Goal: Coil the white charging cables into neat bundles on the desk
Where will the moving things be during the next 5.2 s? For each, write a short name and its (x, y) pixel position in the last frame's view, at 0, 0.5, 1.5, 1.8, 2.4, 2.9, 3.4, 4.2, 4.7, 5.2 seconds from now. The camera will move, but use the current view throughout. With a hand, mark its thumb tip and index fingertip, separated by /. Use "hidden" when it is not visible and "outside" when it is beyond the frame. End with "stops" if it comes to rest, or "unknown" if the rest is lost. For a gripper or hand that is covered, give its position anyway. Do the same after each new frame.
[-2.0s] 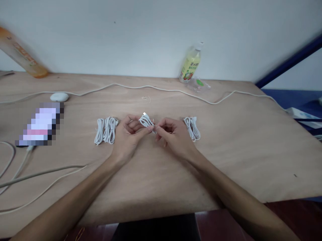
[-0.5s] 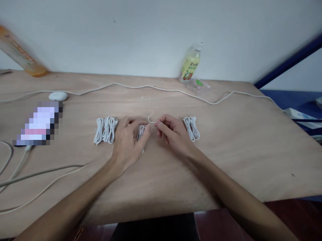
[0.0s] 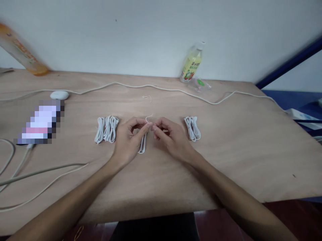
white twist tie: (148, 120) (147, 121) (148, 121) (149, 122) (148, 121) (149, 123) (149, 122) (150, 121) (150, 122) (152, 129)
right hand: (150, 126)/(154, 133) (152, 128)/(152, 132) (154, 126)/(152, 131) (156, 126)/(151, 132) (156, 128)/(147, 128) (155, 126)/(148, 127) (155, 125)/(151, 128) (154, 125)/(154, 128) (155, 127)/(153, 132) (158, 122)/(156, 127)

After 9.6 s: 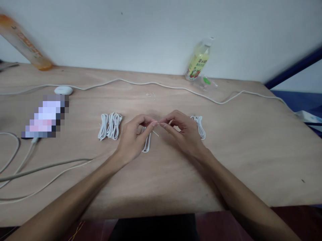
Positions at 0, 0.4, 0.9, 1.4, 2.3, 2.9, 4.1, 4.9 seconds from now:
white charging cable: (146, 141) (146, 141) (146, 141) (147, 135) (153, 129) (156, 129) (165, 123) (164, 124)
white twist tie: (154, 129) (154, 129) (155, 128) (163, 124) hidden hidden hidden hidden
left hand: (157, 122)/(155, 127) (155, 121)/(154, 126) (156, 121)/(155, 126) (149, 124)/(143, 121) (158, 117)/(160, 121) (162, 124)/(153, 114) (160, 125)/(161, 122) (163, 127)/(158, 122)
right hand: (159, 123)/(159, 125) (158, 124)/(159, 126) (158, 122)/(160, 125) (170, 123)/(169, 126) (157, 119)/(159, 130) (160, 118)/(156, 132) (173, 109)/(168, 117) (170, 111)/(165, 117)

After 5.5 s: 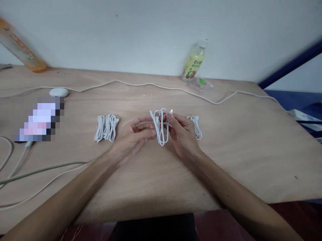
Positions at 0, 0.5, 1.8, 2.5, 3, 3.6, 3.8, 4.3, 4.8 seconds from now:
white charging cable: (161, 127) (157, 130) (158, 129) (154, 133) (156, 130) (157, 129) (155, 126) (156, 129) (153, 127)
left hand: (157, 132)/(155, 120) (151, 131)/(149, 119) (142, 114)/(152, 115) (154, 114)/(160, 110) (144, 111)/(157, 116) (152, 123)/(145, 127) (147, 119)/(142, 122) (160, 129)/(141, 125) (155, 122)/(143, 122)
right hand: (164, 113)/(160, 121) (161, 115)/(157, 125) (166, 112)/(162, 122) (160, 117)/(155, 125) (175, 107)/(170, 122) (169, 109)/(171, 122) (177, 106)/(179, 117) (172, 112)/(171, 121) (167, 119)/(179, 126)

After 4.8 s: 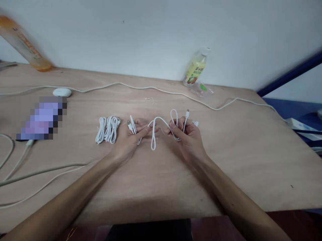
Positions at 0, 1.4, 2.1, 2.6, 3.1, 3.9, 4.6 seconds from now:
white charging cable: (154, 131) (164, 142) (179, 132) (162, 136) (160, 138) (160, 136) (156, 132)
left hand: (157, 126)/(144, 125) (95, 104)/(81, 99) (160, 132)/(169, 150) (157, 126)/(160, 125) (161, 132)/(167, 123) (157, 130)/(166, 123) (148, 123)/(160, 118)
right hand: (169, 124)/(180, 131) (154, 138)/(152, 136) (184, 123)/(177, 126) (165, 124)/(155, 129) (164, 124)/(158, 134) (169, 119)/(159, 130) (166, 127)/(160, 128)

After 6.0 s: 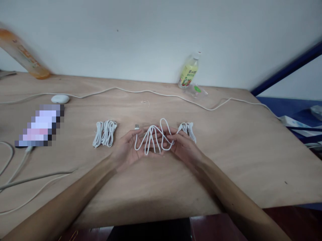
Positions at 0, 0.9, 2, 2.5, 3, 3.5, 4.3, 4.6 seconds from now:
white charging cable: (153, 137) (157, 138) (153, 134) (149, 133) (148, 133) (149, 134) (153, 136) (154, 136)
left hand: (147, 130)/(161, 125) (151, 130)/(162, 126) (139, 122)/(145, 115) (136, 121)/(145, 116) (135, 121)/(144, 116) (136, 121)/(144, 118) (148, 129)/(156, 126) (142, 123)/(146, 116)
right hand: (165, 138)/(157, 132) (161, 130)/(161, 134) (166, 133)/(160, 125) (166, 130)/(161, 128) (168, 124)/(162, 130) (168, 123)/(164, 131) (166, 126)/(164, 127) (173, 120)/(165, 119)

